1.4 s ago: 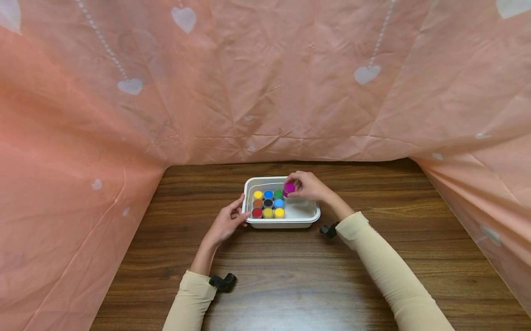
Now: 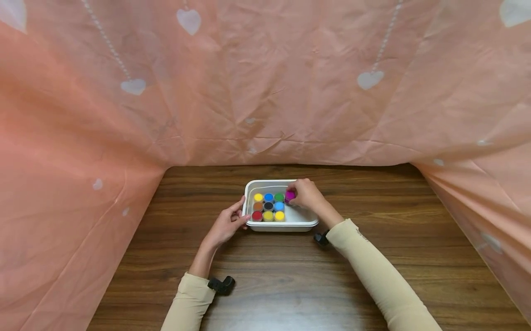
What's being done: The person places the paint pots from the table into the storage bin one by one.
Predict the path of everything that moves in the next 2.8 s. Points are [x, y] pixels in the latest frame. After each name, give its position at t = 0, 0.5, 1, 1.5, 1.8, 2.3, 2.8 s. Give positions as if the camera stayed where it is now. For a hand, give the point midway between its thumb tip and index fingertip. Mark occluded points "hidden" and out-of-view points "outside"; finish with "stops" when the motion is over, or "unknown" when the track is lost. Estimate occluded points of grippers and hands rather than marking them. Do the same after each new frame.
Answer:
right hand: [292, 197] [292, 199] [293, 199] [298, 193] [304, 191] [315, 195] [320, 198]

